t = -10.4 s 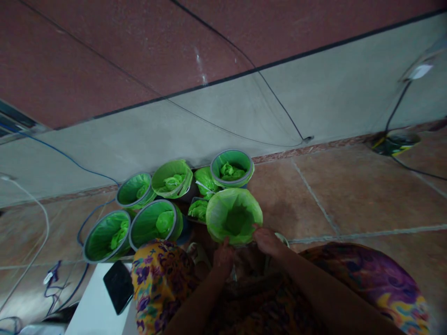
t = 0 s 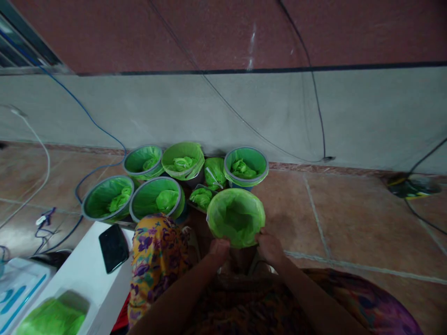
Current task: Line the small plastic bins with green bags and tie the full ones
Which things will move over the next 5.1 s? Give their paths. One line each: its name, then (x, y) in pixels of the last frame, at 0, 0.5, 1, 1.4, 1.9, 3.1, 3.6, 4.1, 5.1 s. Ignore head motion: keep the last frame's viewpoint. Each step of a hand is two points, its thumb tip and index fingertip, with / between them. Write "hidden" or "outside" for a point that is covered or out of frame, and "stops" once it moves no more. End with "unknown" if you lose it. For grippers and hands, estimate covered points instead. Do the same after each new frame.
right hand: (262, 244)/(258, 244) (257, 235)/(254, 237) (257, 232)/(251, 230) (259, 229)/(251, 227) (254, 243)/(249, 243) unknown

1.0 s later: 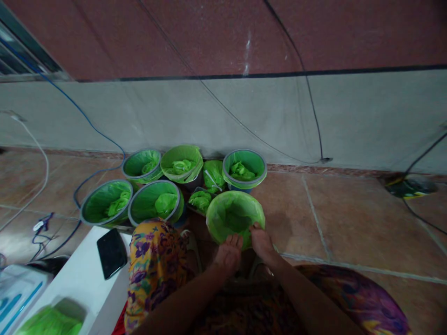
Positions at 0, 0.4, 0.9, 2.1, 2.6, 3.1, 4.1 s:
left hand: (239, 253)/(242, 238) (239, 255)/(240, 250) (239, 254)/(239, 251) unknown
right hand: (256, 235)/(250, 233) (258, 232)/(250, 230) (253, 246)/(249, 247) unknown

